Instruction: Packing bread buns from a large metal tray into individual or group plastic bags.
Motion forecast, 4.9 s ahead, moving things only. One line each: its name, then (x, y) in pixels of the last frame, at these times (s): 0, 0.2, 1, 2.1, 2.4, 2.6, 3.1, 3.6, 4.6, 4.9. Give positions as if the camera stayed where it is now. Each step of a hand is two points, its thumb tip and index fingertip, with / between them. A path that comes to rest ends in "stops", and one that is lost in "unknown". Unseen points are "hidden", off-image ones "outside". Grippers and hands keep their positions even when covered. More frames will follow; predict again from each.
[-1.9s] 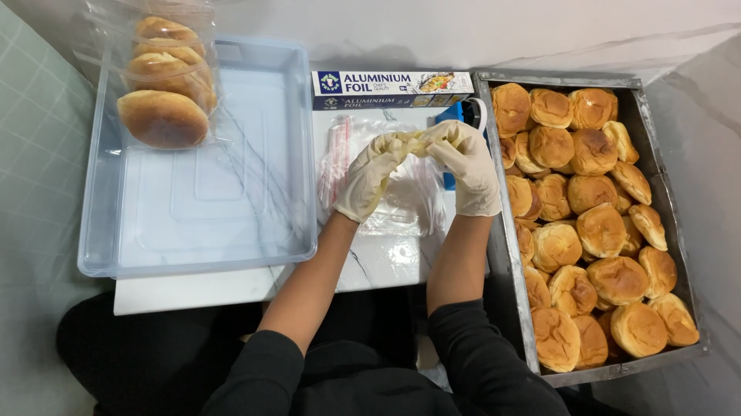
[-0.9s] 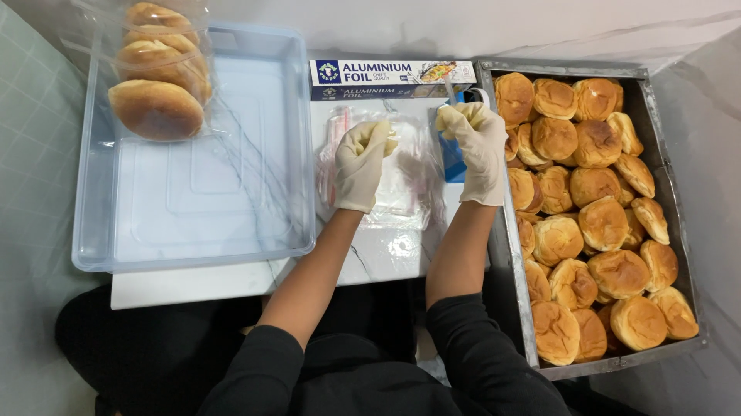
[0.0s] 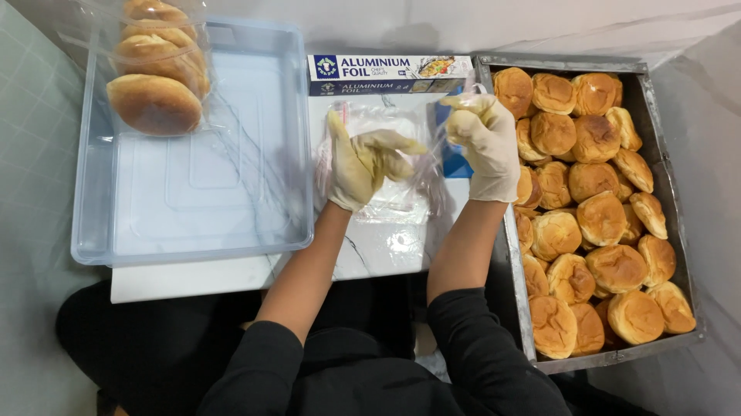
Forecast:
clear plastic bag: (438, 153) (435, 149) (425, 190) (429, 207) (429, 209) (432, 210) (428, 206) (432, 197) (438, 181) (434, 180)
left hand: (322, 120)/(410, 139) (367, 125)/(408, 134) (412, 155)/(419, 149) (415, 164)/(426, 164) (395, 145)/(391, 89) (410, 147)/(434, 138) (416, 159)/(422, 165) (419, 157)/(416, 157) (425, 164)/(433, 164) (421, 163)/(427, 163)
right hand: (453, 116)/(455, 101) (454, 136)/(459, 106) (438, 160)/(437, 153) (440, 190)/(432, 183) (442, 191)/(438, 184) (437, 185)/(433, 182) (440, 174)/(435, 171) (441, 169)/(438, 162) (598, 94)/(582, 99) (555, 110)/(554, 114)

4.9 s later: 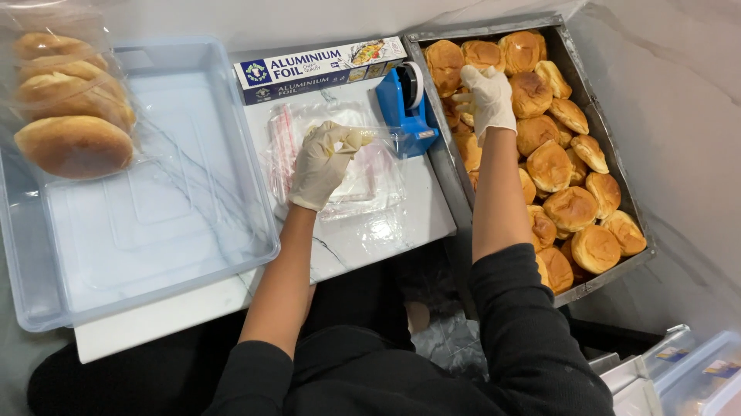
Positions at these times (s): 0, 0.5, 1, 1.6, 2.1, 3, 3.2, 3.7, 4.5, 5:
clear plastic bag: (373, 159) (374, 166) (373, 164) (359, 160) (350, 152) (351, 150) (351, 152) (351, 161) (350, 157) (347, 150)
golden bread bun: (443, 66) (444, 65) (456, 66) (396, 47) (354, 85) (355, 92) (352, 94) (343, 101) (323, 93) (336, 105)
left hand: (355, 146)/(362, 145) (359, 151)/(370, 143) (354, 147)/(361, 146) (336, 148)/(352, 140) (322, 139)/(323, 132) (332, 133)/(328, 130) (329, 132)/(322, 126) (344, 144)/(336, 132) (344, 131)/(336, 125) (325, 122)/(322, 123)
right hand: (469, 68)/(469, 73) (465, 65)/(462, 71) (470, 59)/(471, 57) (402, 57)/(402, 20) (367, 84)/(368, 50) (378, 85)/(378, 36) (380, 82)/(378, 34) (376, 85)/(367, 51) (343, 90)/(345, 49) (368, 82)/(357, 48)

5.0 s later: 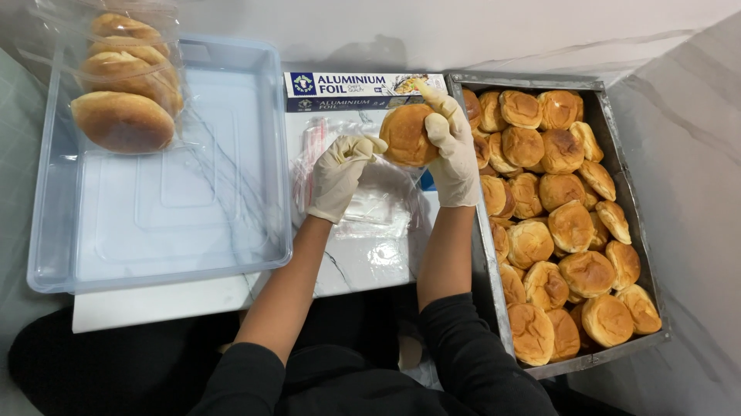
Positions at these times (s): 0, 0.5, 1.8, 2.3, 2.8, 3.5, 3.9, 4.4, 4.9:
clear plastic bag: (396, 176) (389, 170) (389, 148) (387, 145) (379, 144) stops
golden bread bun: (409, 135) (394, 145) (404, 124) (405, 115) (394, 128) (386, 125) (381, 127) (377, 133) (376, 135)
left hand: (381, 146)/(377, 146) (366, 135)/(365, 140) (305, 127)/(354, 120) (324, 127)/(361, 112) unknown
right hand: (431, 118)/(427, 86) (404, 127)/(394, 109) (424, 114)/(422, 88) (425, 107)/(429, 81) (415, 107)/(408, 89) (414, 113)/(416, 103) (416, 108)/(414, 101) (400, 121)/(404, 106) (426, 106)/(425, 86)

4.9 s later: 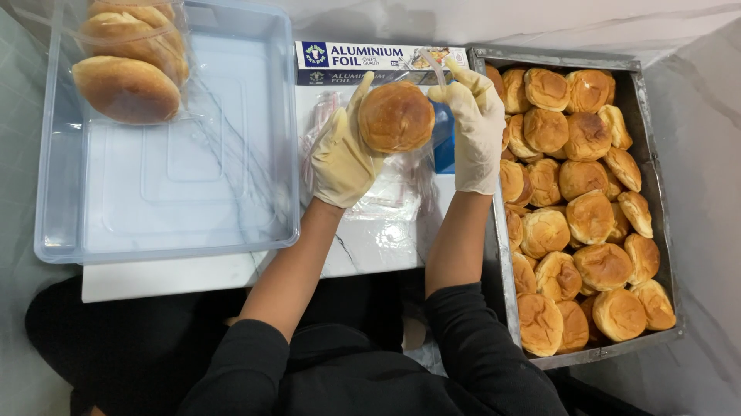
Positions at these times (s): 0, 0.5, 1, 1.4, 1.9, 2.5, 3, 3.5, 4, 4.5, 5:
clear plastic bag: (397, 125) (399, 130) (401, 131) (394, 135) (390, 143) (388, 144) (388, 143) (389, 140) (380, 129) (375, 125) (371, 123)
golden bread bun: (395, 118) (398, 122) (396, 125) (387, 130) (380, 140) (378, 139) (378, 140) (377, 137) (368, 135) (364, 130) (361, 129)
left hand: (335, 115)/(363, 79) (340, 121)/(365, 84) (338, 114)/(366, 79) (337, 115)/(369, 79) (340, 115)/(368, 80) (336, 111)/(366, 81) (350, 116)/(367, 84) (346, 112)/(361, 81) (322, 95)/(344, 84) (326, 91)/(329, 79) (319, 89)/(329, 79)
right hand: (453, 88)/(453, 65) (431, 116)/(435, 103) (428, 111)/(436, 94) (414, 110)/(414, 93) (413, 123)/(416, 105) (422, 124)/(415, 107) (432, 137)/(429, 124) (444, 108)/(431, 120) (441, 131)/(416, 120) (406, 111)/(403, 110) (404, 111)/(404, 108)

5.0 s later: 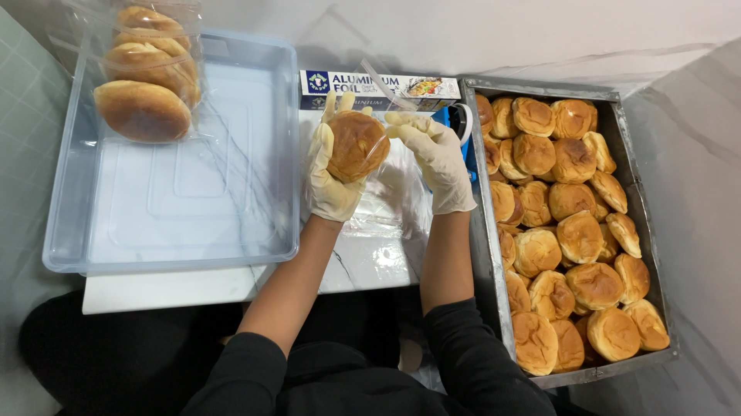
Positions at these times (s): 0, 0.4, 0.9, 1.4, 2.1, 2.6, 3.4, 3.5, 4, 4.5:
clear plastic bag: (366, 141) (375, 134) (410, 146) (403, 139) (369, 111) (382, 110) (398, 112) (398, 114) (371, 110) (378, 113)
golden bread bun: (357, 146) (369, 138) (413, 141) (403, 138) (376, 116) (389, 114) (405, 115) (403, 117) (379, 118) (382, 118)
left hand: (319, 110)/(328, 102) (324, 117)/(329, 95) (364, 132)/(354, 100) (414, 172)/(375, 110) (383, 136)/(359, 116) (396, 148)/(363, 103) (392, 152)/(363, 99) (391, 151)/(360, 102) (372, 132)/(357, 118) (372, 133)/(360, 121)
right hand: (396, 131)/(396, 129) (408, 115)/(405, 118) (439, 105)/(434, 110) (447, 101)/(437, 106) (415, 123)/(413, 110) (431, 109)/(438, 106) (450, 93)/(432, 83) (454, 93)/(432, 80) (443, 94)/(443, 104) (448, 97)/(439, 103)

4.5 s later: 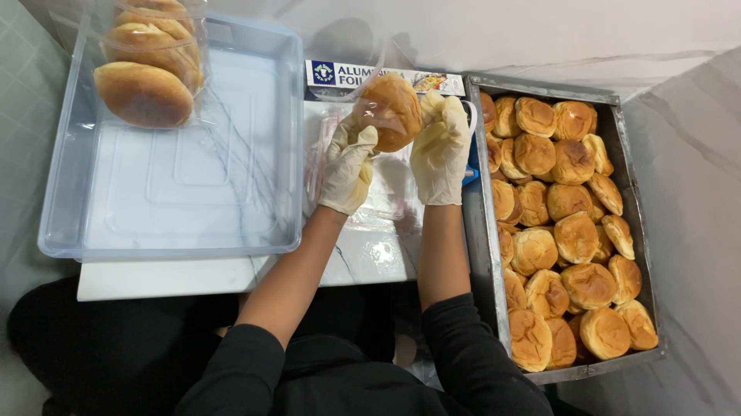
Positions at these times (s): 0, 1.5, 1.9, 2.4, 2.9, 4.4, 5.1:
clear plastic bag: (383, 106) (399, 120) (405, 121) (404, 122) (395, 135) (373, 94) (395, 91)
golden bread bun: (388, 112) (402, 110) (408, 111) (410, 113) (396, 129) (366, 106) (392, 111)
left hand: (376, 127)/(364, 114) (358, 132)/(340, 93) (365, 125)/(357, 134) (352, 122)/(358, 132) (386, 126)/(377, 121) (355, 128)/(352, 111) (334, 121)/(348, 101)
right hand: (456, 94)/(446, 100) (468, 88)/(422, 93) (473, 94)/(428, 95) (486, 88)/(433, 87) (458, 89)/(398, 86) (384, 118)/(384, 85) (416, 108)/(427, 78)

